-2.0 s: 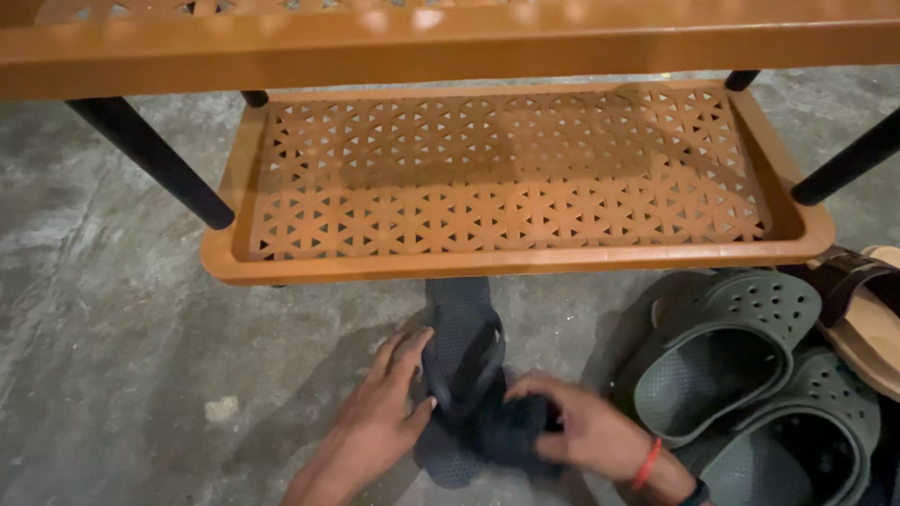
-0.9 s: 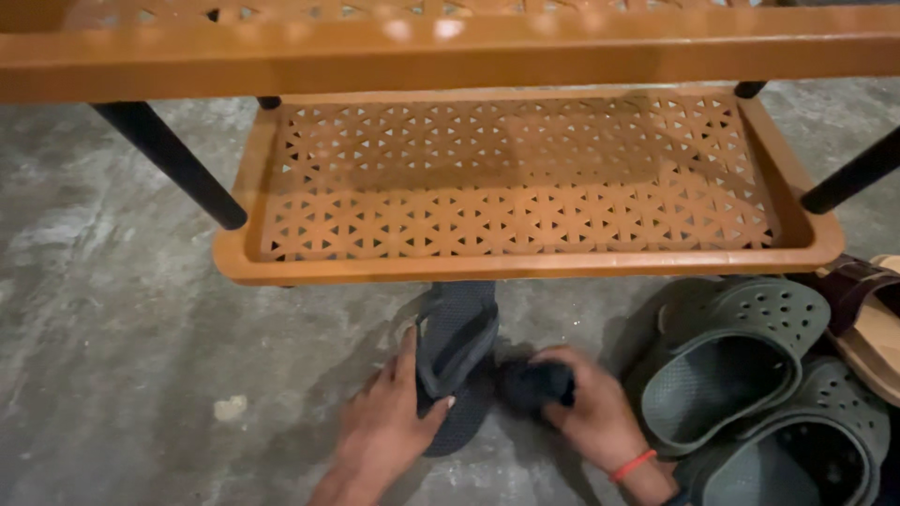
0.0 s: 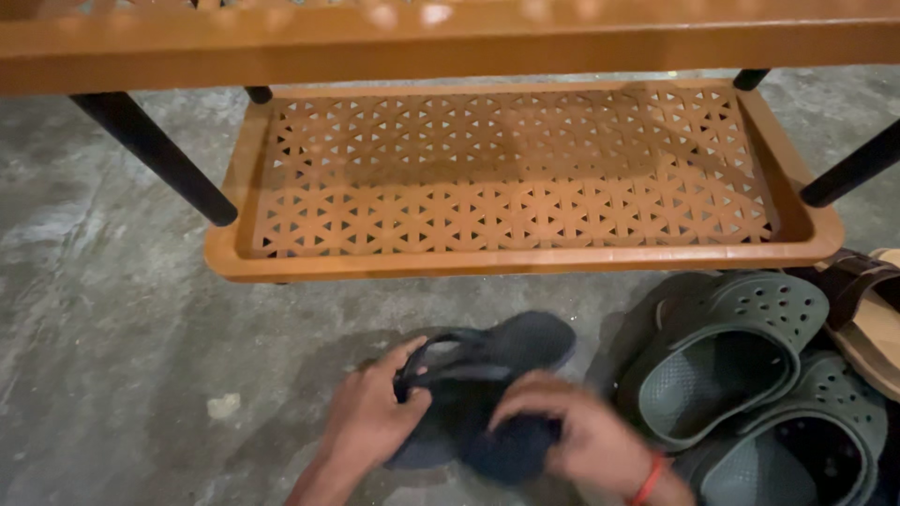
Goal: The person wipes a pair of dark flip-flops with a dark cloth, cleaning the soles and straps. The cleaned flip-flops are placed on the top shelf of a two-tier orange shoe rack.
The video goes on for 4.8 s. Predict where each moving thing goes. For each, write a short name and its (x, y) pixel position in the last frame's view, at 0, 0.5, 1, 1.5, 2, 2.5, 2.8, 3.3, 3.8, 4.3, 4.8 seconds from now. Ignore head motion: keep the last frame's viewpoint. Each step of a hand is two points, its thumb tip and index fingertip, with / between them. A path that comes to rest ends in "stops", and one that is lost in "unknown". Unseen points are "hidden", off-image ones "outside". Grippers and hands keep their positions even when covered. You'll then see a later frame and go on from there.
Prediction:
dark flip-flop: (475, 382) (471, 373) (478, 364) (481, 365) (473, 357) (461, 359) (457, 344) (461, 348) (460, 344) (446, 343) (462, 354)
dark cloth: (509, 444) (483, 464) (498, 449) (486, 457) (497, 439) (526, 405) (527, 381) (509, 427) (569, 346) (517, 400) (555, 358)
left hand: (416, 394)/(420, 333) (419, 377)/(415, 346) (426, 371)/(418, 331) (422, 380)/(411, 333) (409, 373)/(398, 339) (406, 370)/(396, 334) (422, 377)/(398, 311) (427, 381)/(392, 322) (443, 379)/(404, 329) (487, 403)/(489, 366) (451, 385)/(432, 350)
right hand: (543, 460)/(504, 429) (515, 478)/(489, 451) (529, 457)/(506, 421) (524, 470)/(496, 425) (518, 447)/(508, 402) (543, 407)/(543, 376) (544, 404)/(545, 371) (530, 435)/(517, 394) (589, 370)/(594, 327) (538, 404)/(517, 371) (556, 392)/(568, 346)

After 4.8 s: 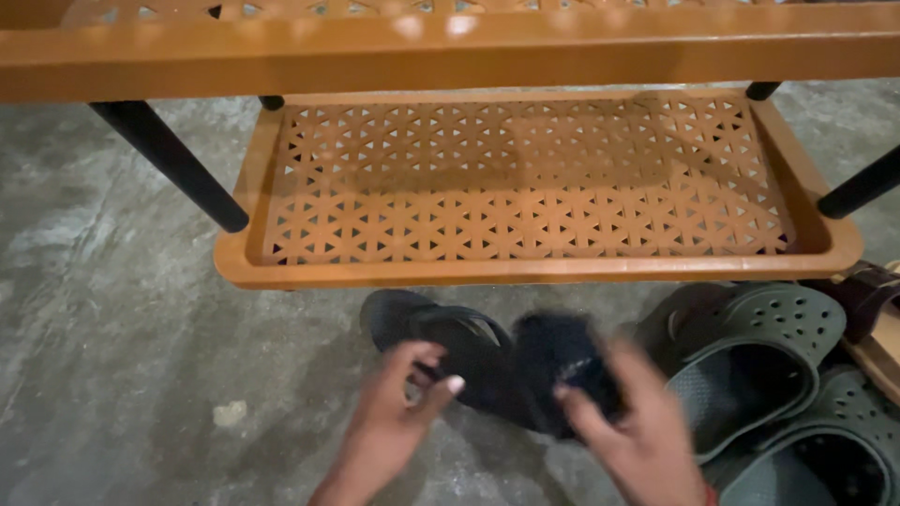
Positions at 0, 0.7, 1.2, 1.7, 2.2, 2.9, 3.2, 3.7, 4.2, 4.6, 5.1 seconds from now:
dark flip-flop: (467, 360) (459, 363) (449, 385) (463, 389) (482, 372) (499, 357) (494, 348) (487, 360) (486, 360) (494, 345) (500, 352)
dark cloth: (562, 365) (531, 404) (537, 358) (571, 352) (526, 437) (591, 342) (524, 387) (567, 348) (583, 341) (520, 389) (483, 450)
left hand: (456, 390)/(437, 355) (461, 393)/(446, 388) (424, 391)/(420, 337) (428, 401)/(427, 345) (481, 476)/(432, 337) (451, 446)/(433, 328) (436, 459)/(423, 335) (434, 456)/(423, 337) (437, 457)/(422, 338) (437, 451)/(418, 338) (417, 436)/(423, 332)
right hand: (563, 401)/(575, 354) (549, 422)/(545, 376) (567, 388)/(576, 356) (573, 381)/(591, 362) (537, 463)/(527, 420) (580, 361)/(601, 346) (543, 401)/(547, 384) (608, 350)/(586, 347) (602, 349)/(586, 349) (547, 386)/(535, 380) (511, 425)/(495, 418)

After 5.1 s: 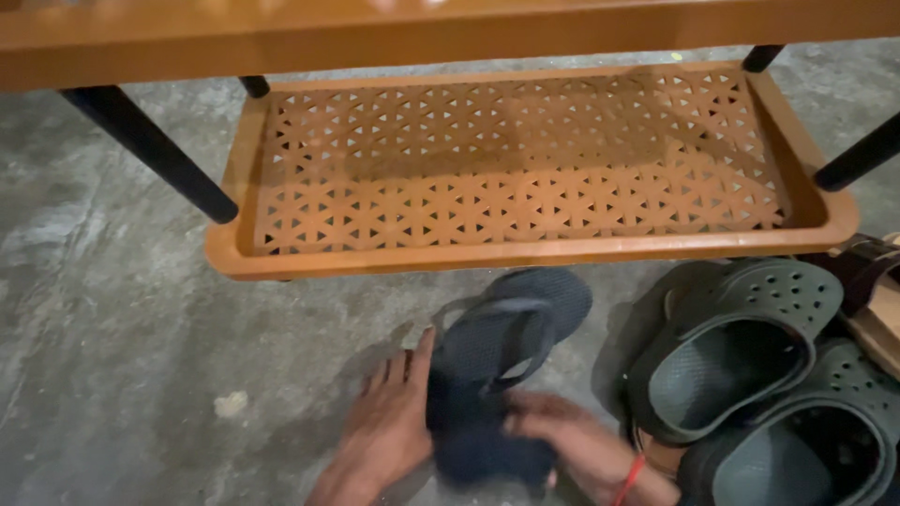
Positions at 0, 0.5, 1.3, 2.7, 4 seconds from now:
dark cloth: (485, 443) (490, 410) (506, 391) (493, 412) (481, 418)
left hand: (419, 432)/(421, 328) (434, 430)/(427, 339) (425, 383)/(430, 336) (428, 363)/(426, 338) (432, 381)/(432, 351)
right hand: (512, 417)/(497, 411) (516, 414)/(518, 404) (527, 396)/(518, 392) (507, 416)/(506, 390) (496, 425)/(490, 398)

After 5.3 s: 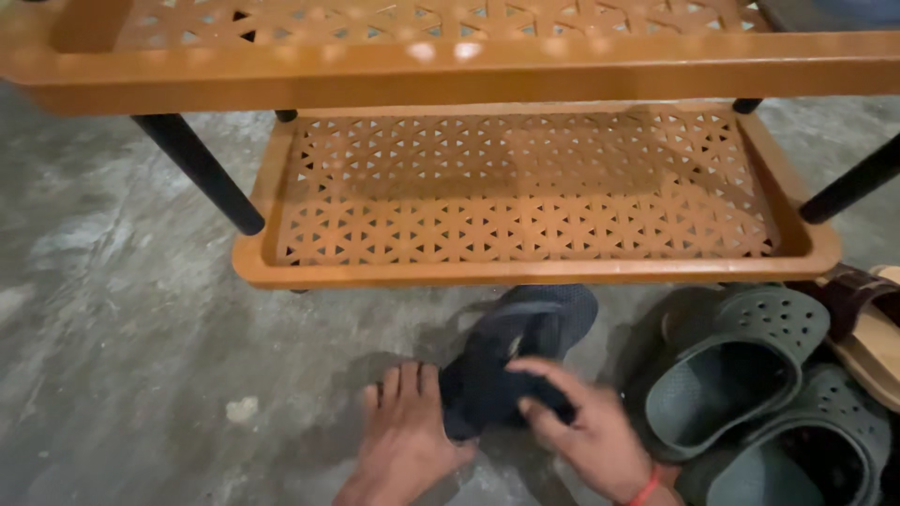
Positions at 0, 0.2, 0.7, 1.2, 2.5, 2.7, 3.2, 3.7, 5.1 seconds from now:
dark flip-flop: (513, 349) (484, 362) (536, 369) (645, 407) (696, 468) (653, 474) (654, 488) (646, 477) (635, 463)
dark cloth: (506, 394) (569, 344) (672, 399) (769, 455) (707, 434) (676, 435) (704, 440) (725, 455) (670, 441)
left hand: (466, 448)/(434, 375) (478, 422)/(429, 360) (546, 390)/(466, 283) (670, 406)/(588, 321) (716, 439)/(675, 377) (669, 412)/(626, 346) (650, 428)/(631, 324) (603, 495)/(623, 279) (685, 494)/(564, 387)
right hand: (528, 404)/(521, 367) (583, 419)/(571, 379) (711, 500)/(705, 455) outside/(820, 486) (675, 461)/(689, 392) (664, 452)/(674, 393) (710, 473)/(720, 405) outside/(752, 425) (706, 457)/(683, 388)

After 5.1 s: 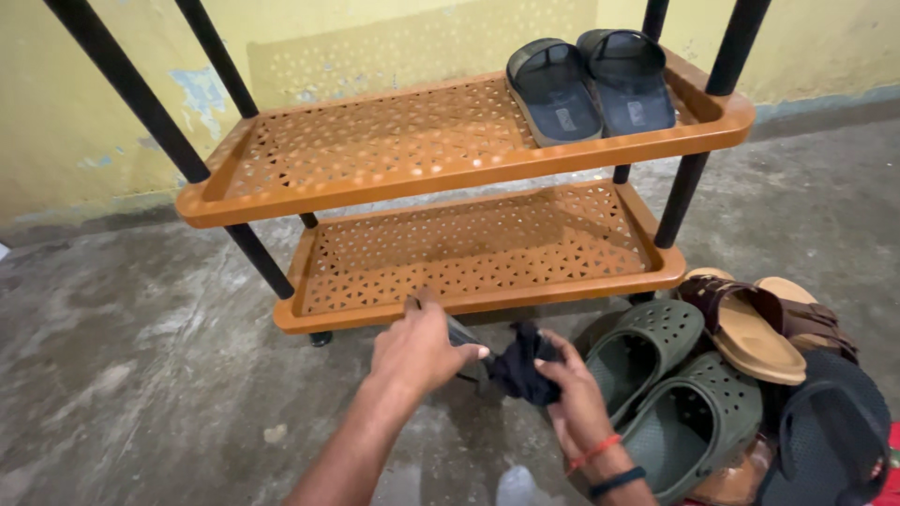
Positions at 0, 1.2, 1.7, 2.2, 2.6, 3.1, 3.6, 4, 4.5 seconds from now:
dark flip-flop: (467, 349) (488, 354) (494, 354) (503, 357) (496, 357) (492, 335) (496, 346) (508, 360) (486, 356)
dark cloth: (525, 365) (533, 364) (540, 372) (552, 363) (544, 370) (524, 376) (529, 357) (566, 314) (564, 358)
left hand: (485, 356)/(435, 318) (504, 356)/(448, 318) (498, 326)/(452, 329) (500, 314)/(448, 275) (503, 317)/(456, 293) (514, 324)/(469, 294) (512, 322)/(465, 295) (507, 318)/(461, 295) (481, 342)/(438, 307)
right hand: (541, 369)/(533, 336) (527, 377)/(531, 341) (528, 380)/(542, 348) (540, 375)/(552, 338) (561, 372)/(544, 347) (534, 385)/(524, 336) (543, 376)/(538, 337) (571, 358)/(596, 306) (593, 352)/(563, 332)

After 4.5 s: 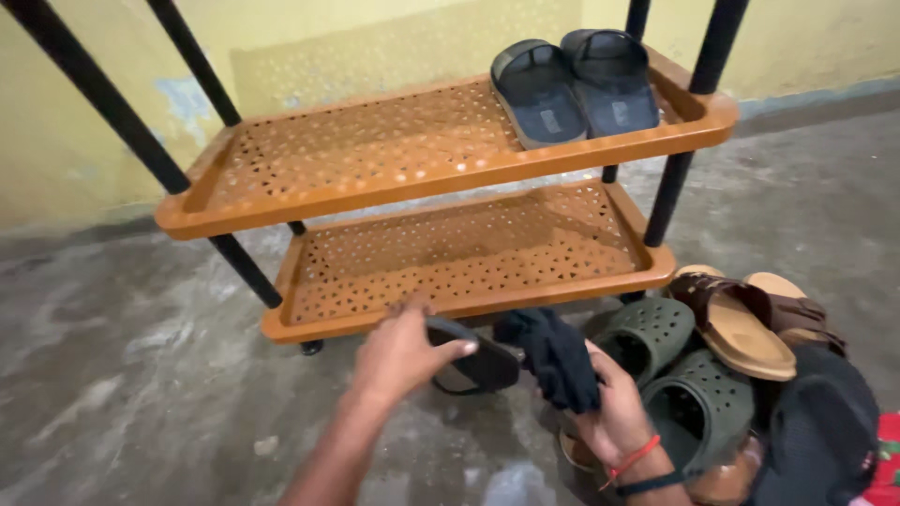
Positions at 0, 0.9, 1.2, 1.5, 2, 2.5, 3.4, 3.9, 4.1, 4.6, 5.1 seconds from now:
dark flip-flop: (472, 358) (454, 348) (474, 338) (502, 353) (504, 354) (493, 366) (478, 364) (483, 361) (479, 345) (464, 349) (448, 347)
dark cloth: (551, 357) (497, 399) (509, 384) (536, 384) (527, 357) (541, 355) (524, 350) (545, 342) (491, 387) (487, 398) (488, 387)
left hand: (467, 345)/(424, 310) (453, 318)/(427, 331) (490, 331)/(462, 330) (516, 347)/(489, 340) (508, 325)/(482, 320) (494, 315)/(472, 314) (465, 299)/(491, 291) (464, 302)/(487, 310) (464, 303)/(487, 311) (459, 301)/(449, 297) (435, 286)/(425, 299)
right hand: (580, 350)/(551, 331) (520, 400)/(514, 371) (533, 363)/(514, 349) (560, 357)/(540, 343) (542, 363)/(526, 338) (548, 366)/(564, 334) (528, 369)/(541, 320) (549, 364)/(564, 313) (498, 404)/(492, 353) (501, 424)/(482, 376) (495, 411)/(490, 359)

